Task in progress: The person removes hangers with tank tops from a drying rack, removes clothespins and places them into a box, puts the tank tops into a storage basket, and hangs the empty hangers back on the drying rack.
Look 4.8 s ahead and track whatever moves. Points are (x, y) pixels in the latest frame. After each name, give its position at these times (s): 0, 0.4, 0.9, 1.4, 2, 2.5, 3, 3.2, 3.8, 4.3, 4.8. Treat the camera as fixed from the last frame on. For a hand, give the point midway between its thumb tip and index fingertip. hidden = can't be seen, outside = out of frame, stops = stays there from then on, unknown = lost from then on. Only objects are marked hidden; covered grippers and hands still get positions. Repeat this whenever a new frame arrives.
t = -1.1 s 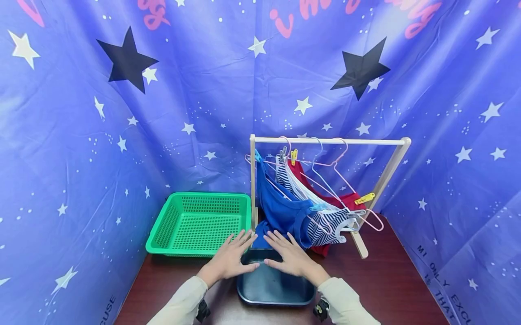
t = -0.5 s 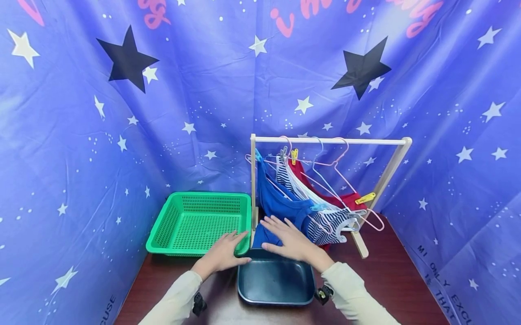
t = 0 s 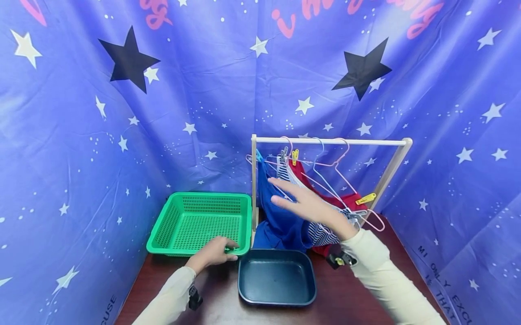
pink wire hanger: (287, 178) (287, 178) (287, 178) (287, 179) (287, 179) (287, 179) (292, 176) (296, 177) (307, 179) (309, 188) (315, 191)
blue tank top: (282, 219) (282, 219) (282, 219) (282, 219) (282, 219) (282, 218) (284, 218) (286, 218) (291, 215) (292, 218) (293, 219)
light blue clothespin: (260, 157) (260, 157) (260, 157) (260, 157) (260, 157) (258, 160) (260, 155) (262, 157) (270, 157) (272, 166) (275, 164)
right hand: (277, 189) (297, 160) (297, 163) (291, 171) (290, 171) (291, 169) (299, 167) (302, 167) (317, 169) (321, 179) (325, 180)

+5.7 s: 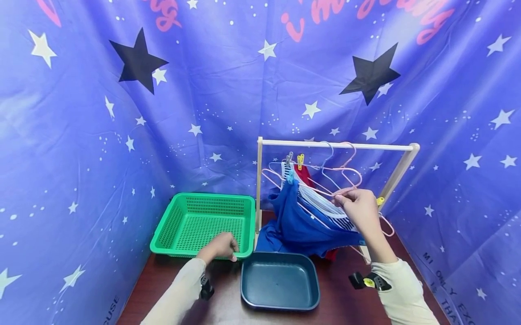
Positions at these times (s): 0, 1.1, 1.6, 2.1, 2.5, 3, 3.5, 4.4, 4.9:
pink wire hanger: (331, 208) (294, 222) (288, 219) (288, 219) (288, 219) stops
blue tank top: (304, 228) (293, 245) stops
light blue clothespin: (291, 178) (257, 211) (254, 211) (254, 212) (253, 212) (250, 213) stops
left hand: (243, 258) (243, 258) (244, 257) (244, 258) (247, 250) (250, 211) (255, 211) (255, 208) (255, 206)
right hand: (344, 197) (305, 208) (300, 208) (299, 208) (298, 207) (296, 209) stops

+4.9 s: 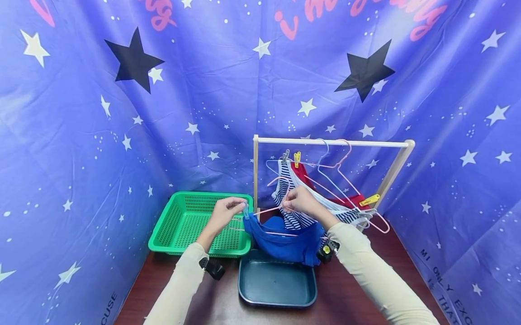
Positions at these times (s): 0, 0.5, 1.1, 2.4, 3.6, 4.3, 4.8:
light blue clothespin: (246, 212) (245, 213) (244, 213) (241, 214) (258, 236) hidden hidden
left hand: (252, 204) (251, 205) (251, 204) (248, 203) (269, 227) (285, 254) (290, 263)

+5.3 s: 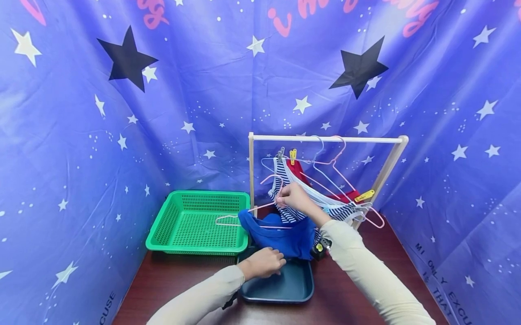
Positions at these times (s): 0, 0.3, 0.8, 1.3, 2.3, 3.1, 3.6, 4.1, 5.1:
pink wire hanger: (275, 214) (275, 212) (275, 212) (276, 219) (270, 228) (265, 228) (266, 230) (266, 232) (266, 234)
light blue clothespin: hidden hidden hidden (313, 239) (294, 252) (288, 255) (287, 255) (285, 258) (283, 263)
left hand: (288, 270) (290, 277) (286, 282) (283, 283) (282, 275) (295, 252) (298, 256) (295, 259) (293, 260)
right hand: (285, 202) (285, 201) (285, 202) (280, 205) (266, 210) (260, 213) (259, 214) (259, 218) (259, 219)

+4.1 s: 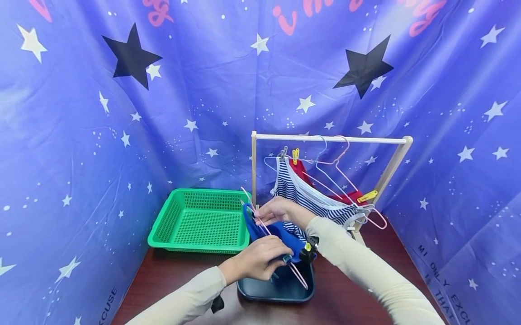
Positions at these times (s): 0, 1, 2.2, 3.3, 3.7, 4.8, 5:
light blue clothespin: (287, 258) (285, 262) (284, 263) hidden hidden (267, 242) (267, 242)
left hand: (296, 259) (294, 260) (292, 260) (289, 247) (287, 246) (276, 239) (274, 241)
right hand: (261, 217) (261, 218) (262, 221) (264, 223) (266, 222) (271, 220) (272, 220)

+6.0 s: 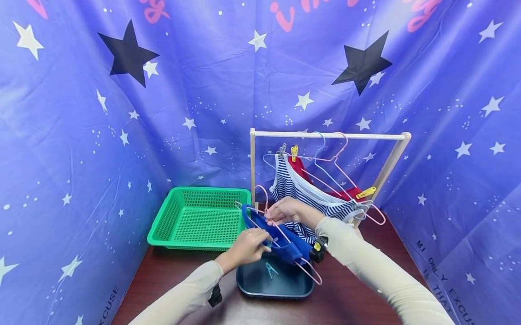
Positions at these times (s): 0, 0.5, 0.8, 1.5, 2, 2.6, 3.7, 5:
light blue clothespin: (268, 244) (268, 252) (267, 259) hidden hidden hidden (266, 280) (257, 283)
left hand: (278, 246) (279, 255) (278, 262) (273, 274) (272, 278) (269, 282) (267, 283) (272, 272)

